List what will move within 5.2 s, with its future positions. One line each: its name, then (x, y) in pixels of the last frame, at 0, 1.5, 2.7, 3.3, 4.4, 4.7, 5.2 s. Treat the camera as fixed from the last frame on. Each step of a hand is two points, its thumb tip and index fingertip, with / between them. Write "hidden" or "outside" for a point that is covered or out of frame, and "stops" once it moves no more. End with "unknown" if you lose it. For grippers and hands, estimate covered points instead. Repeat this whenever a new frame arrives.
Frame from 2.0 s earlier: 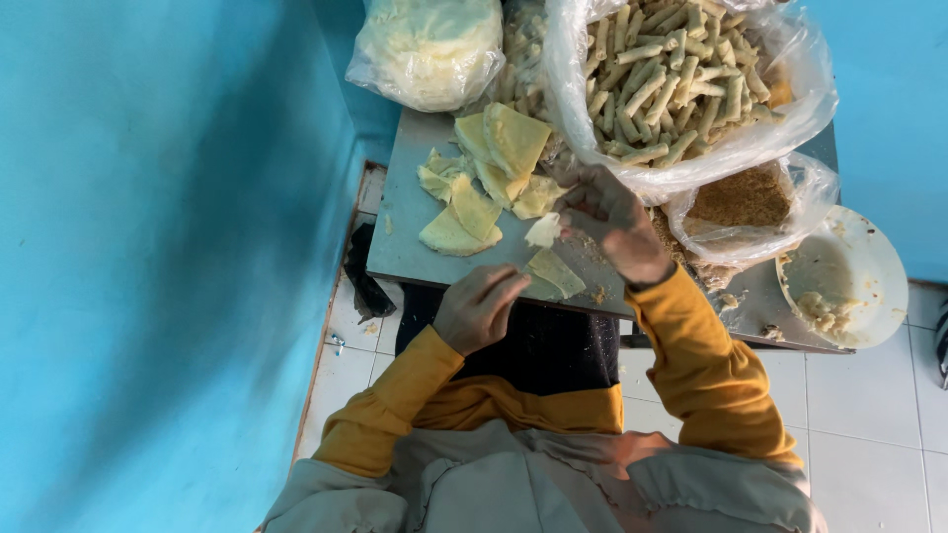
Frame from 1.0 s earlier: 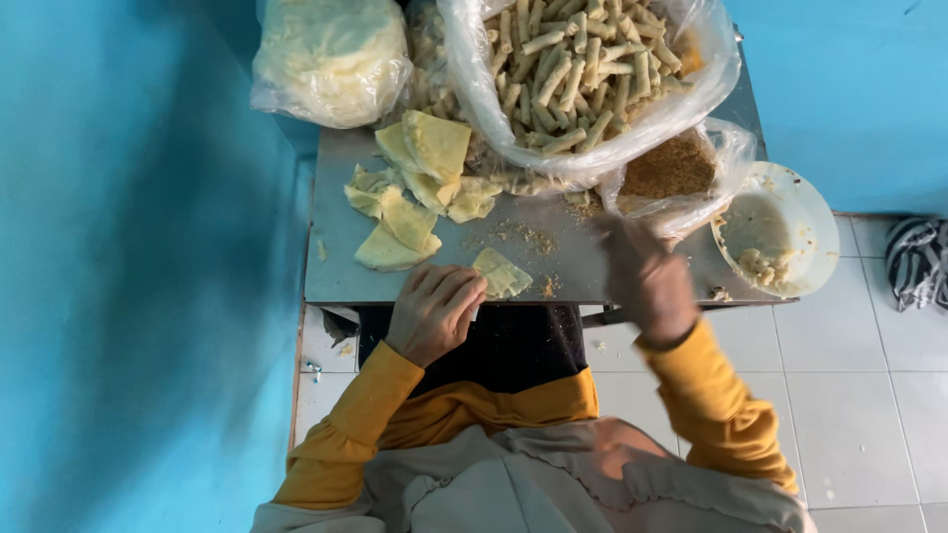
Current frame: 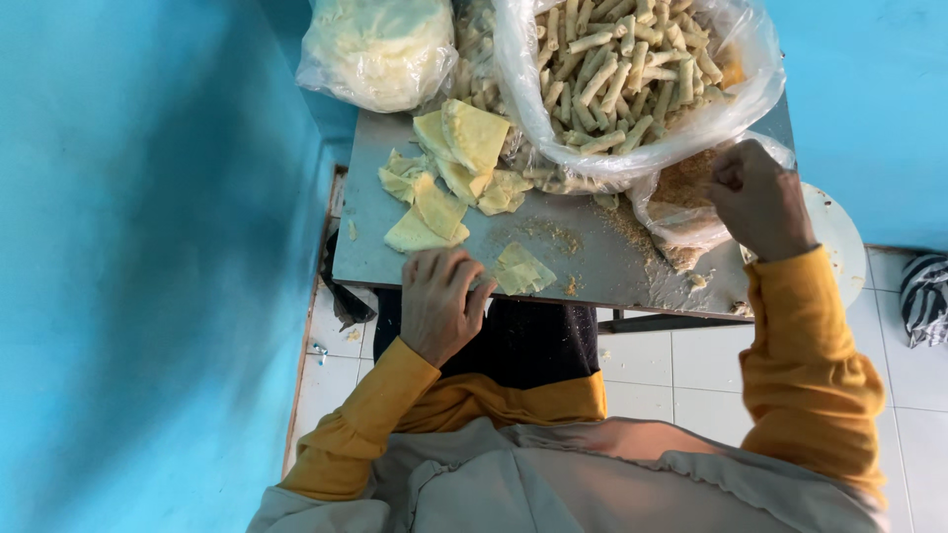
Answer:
thin pale yellow pastry wrapper: (521, 271) (521, 266) (512, 258) (509, 261) (512, 254) (514, 264) (507, 244)
left hand: (491, 281)/(479, 275) (490, 297)/(506, 273) (503, 293)/(513, 269) (505, 257)/(500, 251) (489, 279)/(495, 261) (496, 295)/(497, 268) (510, 253)/(487, 202)
right hand: (706, 186)/(716, 171) (554, 268)/(539, 236) (520, 270)/(515, 229) (519, 254)/(505, 213) (529, 265)/(522, 234) (539, 281)/(522, 247) (549, 260)/(523, 205)

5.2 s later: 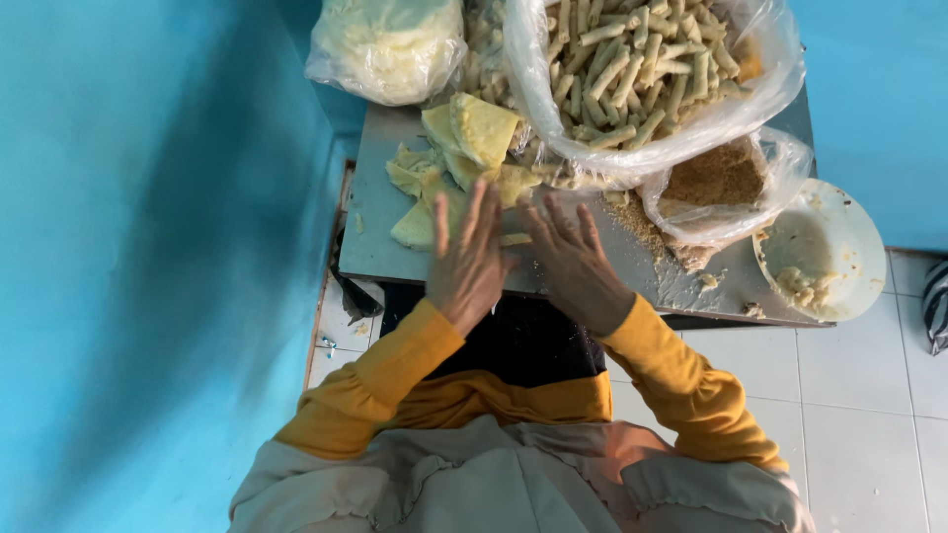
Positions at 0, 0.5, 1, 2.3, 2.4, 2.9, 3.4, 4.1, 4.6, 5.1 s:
wedge-shaped stack of yellow wrappers: (419, 224) (439, 222) (441, 220) (431, 223) stops
left hand: (518, 249)/(495, 197) (458, 227)/(451, 192) (444, 223)/(449, 193) (504, 296)/(493, 280) (505, 302)/(496, 282) (500, 301)/(490, 274) (499, 295)/(496, 285) stops
right hand: (556, 257)/(531, 201) (550, 250)/(515, 210) (546, 238)/(521, 191) (627, 254)/(605, 239) (683, 273)/(664, 251) (730, 335)/(707, 287) (600, 271)/(548, 247) (540, 296)/(507, 259) (727, 187)/(715, 175) (693, 184)/(713, 151)

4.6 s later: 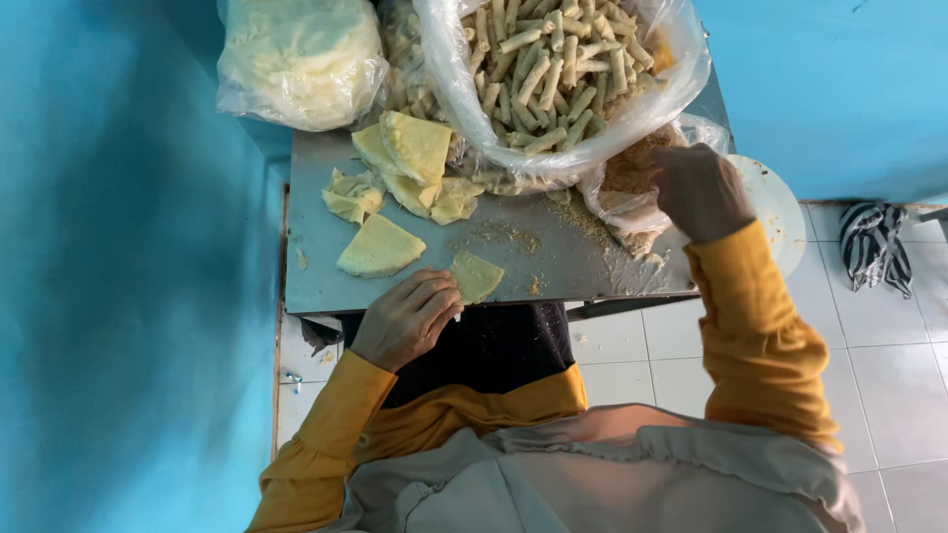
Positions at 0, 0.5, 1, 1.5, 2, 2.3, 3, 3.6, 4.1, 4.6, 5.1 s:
thin pale yellow pastry wrapper: (474, 277) (475, 276) (466, 279) (466, 279) (471, 276) (469, 277) (469, 275) (465, 266) (469, 272) (465, 267) (463, 259)
left hand: (459, 307)/(454, 297) (462, 307)/(456, 295) (451, 299)/(431, 292) (448, 295)/(437, 297) (445, 297)/(449, 284) (449, 302)/(456, 279) (461, 307)/(464, 287) (461, 296)/(464, 277) (459, 271)/(452, 268) (454, 284)/(449, 274) (446, 289)/(447, 269)
right hand: (659, 172)/(646, 162) (628, 172)/(641, 139) (472, 282)/(471, 266) (504, 267)/(499, 257) (509, 275)/(484, 248) (496, 279)/(474, 256) (497, 291)/(478, 270) (474, 272)/(460, 238) (480, 275)/(458, 232) (492, 270)/(471, 244) (484, 267)/(469, 244)

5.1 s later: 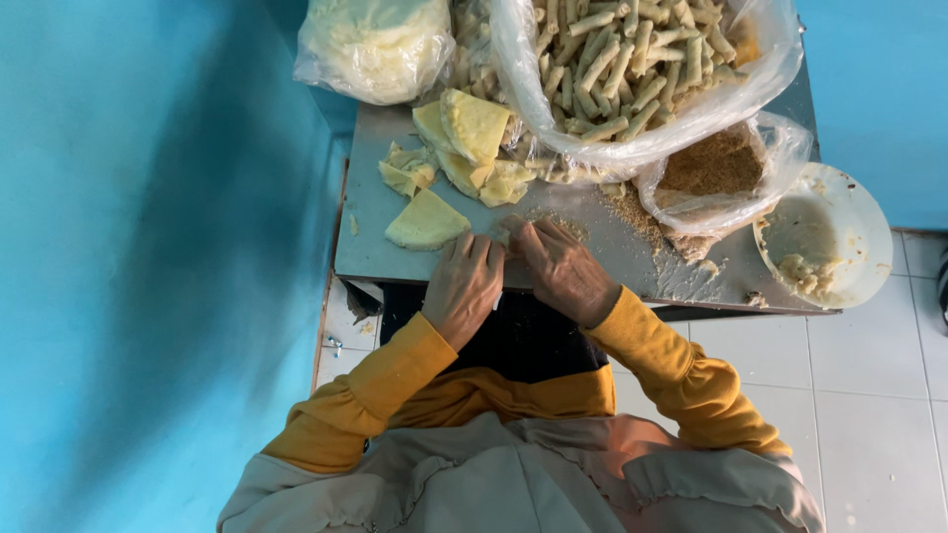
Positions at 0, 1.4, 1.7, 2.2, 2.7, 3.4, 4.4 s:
wedge-shaped stack of yellow wrappers: (425, 222) (434, 219) (435, 225) (449, 248) (496, 258) (562, 252) (614, 255)
left hand: (487, 273)/(489, 253) (435, 231)/(407, 192) (437, 238)/(424, 201) (412, 280)/(424, 211) (454, 264)/(481, 215) (401, 273)/(419, 255) (551, 249)/(552, 233)
right hand: (526, 255)/(514, 229) (587, 139)/(613, 72) (449, 238)/(441, 193) (458, 265)/(453, 207) (494, 266)/(493, 223) (567, 230)/(575, 182) (628, 263)/(654, 223)

